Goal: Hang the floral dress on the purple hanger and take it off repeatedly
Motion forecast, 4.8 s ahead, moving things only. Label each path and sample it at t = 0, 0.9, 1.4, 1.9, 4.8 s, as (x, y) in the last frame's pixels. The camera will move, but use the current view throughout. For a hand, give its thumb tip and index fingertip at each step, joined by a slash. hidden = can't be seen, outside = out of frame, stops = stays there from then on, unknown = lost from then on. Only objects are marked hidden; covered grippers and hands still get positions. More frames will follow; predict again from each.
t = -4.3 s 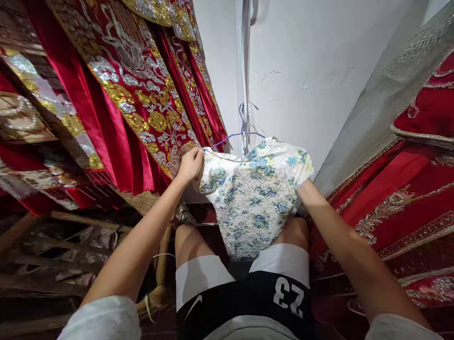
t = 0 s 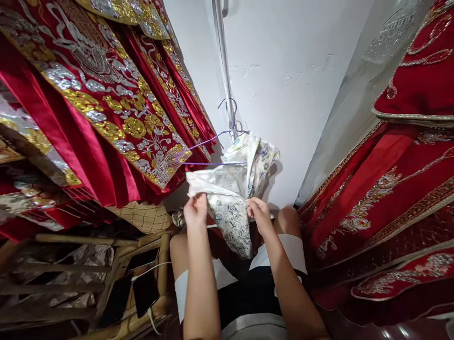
white floral dress: (238, 192) (239, 231) (245, 203) (238, 203) (214, 177)
left hand: (195, 194)/(192, 183) (231, 197)/(229, 185) (236, 213)/(235, 217) (196, 178)/(193, 177) unknown
right hand: (248, 199)/(248, 207) (238, 213)/(238, 210) (244, 148)/(242, 154) (262, 172)/(256, 170) (270, 204)/(256, 199)

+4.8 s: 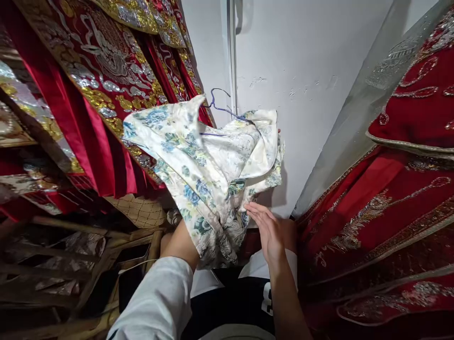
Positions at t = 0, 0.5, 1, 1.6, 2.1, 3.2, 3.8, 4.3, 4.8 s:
white floral dress: (211, 179) (219, 184) (219, 197) (221, 197) (227, 193) (234, 191) (237, 199) (238, 224) (232, 223)
right hand: (262, 212)/(249, 206) (260, 208)/(251, 209) (234, 217)/(240, 219) (233, 219)/(236, 226) (233, 219)/(239, 231) (233, 167)/(232, 175) (248, 206)/(247, 215) (245, 199)/(230, 208) (244, 182)/(239, 179)

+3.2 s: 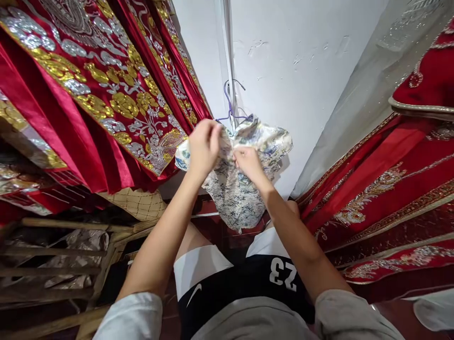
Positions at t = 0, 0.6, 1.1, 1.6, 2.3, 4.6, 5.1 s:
white floral dress: (238, 178) (240, 186) (245, 211) (238, 210) (235, 191) (238, 178) (200, 215)
purple wire hanger: (231, 117) (231, 117) (231, 117) (231, 117) (231, 117) (225, 117) (176, 173)
left hand: (214, 126)/(216, 133) (203, 192)/(205, 192) (245, 201)/(247, 193) (225, 220)/(221, 223) (197, 174)/(193, 173) (186, 136)/(187, 135) (175, 122)/(203, 137)
right hand: (233, 153)/(233, 162) (252, 192)/(252, 201) (250, 185)/(234, 195) (247, 168)/(241, 165) (255, 161)/(249, 158) (301, 105)/(277, 118) (238, 176)/(227, 146)

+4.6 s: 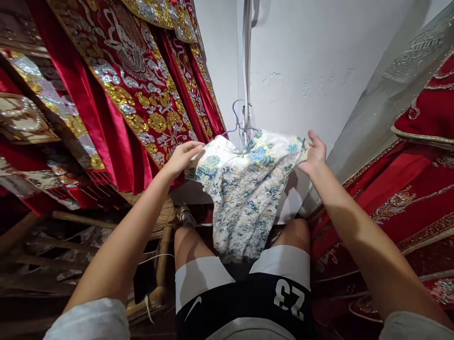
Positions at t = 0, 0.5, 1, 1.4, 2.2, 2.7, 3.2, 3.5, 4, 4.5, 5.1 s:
white floral dress: (247, 189) (210, 221) (235, 185) (242, 198) (243, 192) (243, 193) (249, 184) (249, 184) (246, 191) (243, 183) (256, 191)
purple wire hanger: (240, 134) (194, 180) (261, 135) (249, 144) stops
left hand: (204, 148)/(204, 147) (196, 135)/(218, 149) (211, 163)/(220, 166) (231, 205)/(226, 199) (243, 215)/(236, 203) (239, 214)/(233, 205) (256, 217)/(257, 217) (252, 217)/(253, 218) (248, 155)/(251, 154) (197, 179)/(201, 178) (225, 200)/(225, 202)
right hand: (309, 127)/(287, 136) (248, 187)/(240, 159) (280, 161)/(288, 143) (255, 188)/(252, 165) (257, 207)/(259, 214) (256, 209)/(258, 222) (252, 212)/(254, 221) (255, 149)/(258, 152) (249, 151)/(253, 161) (248, 203)/(250, 211) (266, 207)/(268, 217)

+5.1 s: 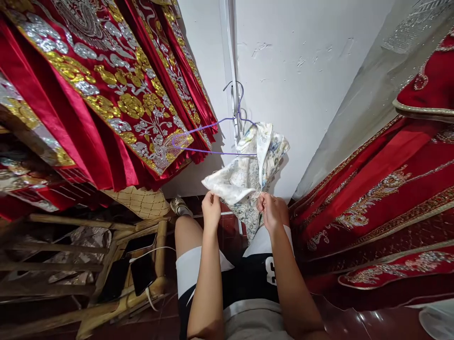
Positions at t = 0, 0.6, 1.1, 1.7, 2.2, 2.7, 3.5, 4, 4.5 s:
white floral dress: (250, 179) (234, 220) (238, 196) (239, 184) (253, 183) (250, 181) (240, 198) (219, 175) (233, 179)
purple wire hanger: (227, 135) (227, 135) (227, 135) (227, 135) (227, 135) (236, 122) (214, 131) (222, 131) (236, 131)
left hand: (218, 190)/(219, 193) (235, 176)/(235, 179) (216, 196)/(207, 196) (214, 147)/(209, 147) (207, 131)/(206, 138) (201, 136)/(197, 144) (224, 131)/(226, 139) unknown
right hand: (260, 194)/(263, 205) (232, 193)/(228, 199) (245, 148)/(247, 152) (265, 156)/(266, 159) (293, 138)/(297, 137) (298, 135)/(289, 136) (271, 199)/(256, 173) (253, 192)/(246, 187) (246, 194)/(245, 205)

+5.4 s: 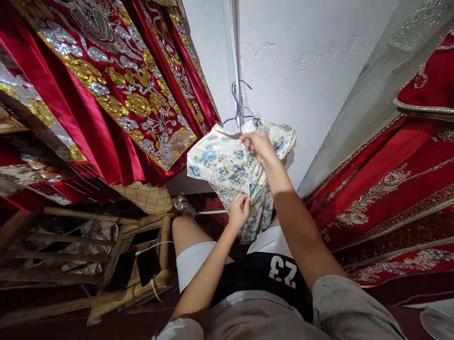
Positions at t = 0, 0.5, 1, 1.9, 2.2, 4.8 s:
white floral dress: (240, 173) (242, 178) (244, 169) (244, 195) (241, 195) (183, 223)
purple wire hanger: (238, 119) (238, 119) (238, 119) (238, 119) (238, 119) (192, 165)
left hand: (249, 199)/(252, 202) (236, 131)/(240, 135) (199, 179)/(198, 170) (234, 194)/(225, 205) (217, 195)/(203, 196) (210, 135)/(219, 142)
right hand: (242, 137)/(243, 142) (238, 137)/(237, 146) (245, 180)/(242, 188) (247, 156)/(245, 151) (255, 147)/(255, 149) (238, 181)/(228, 154)

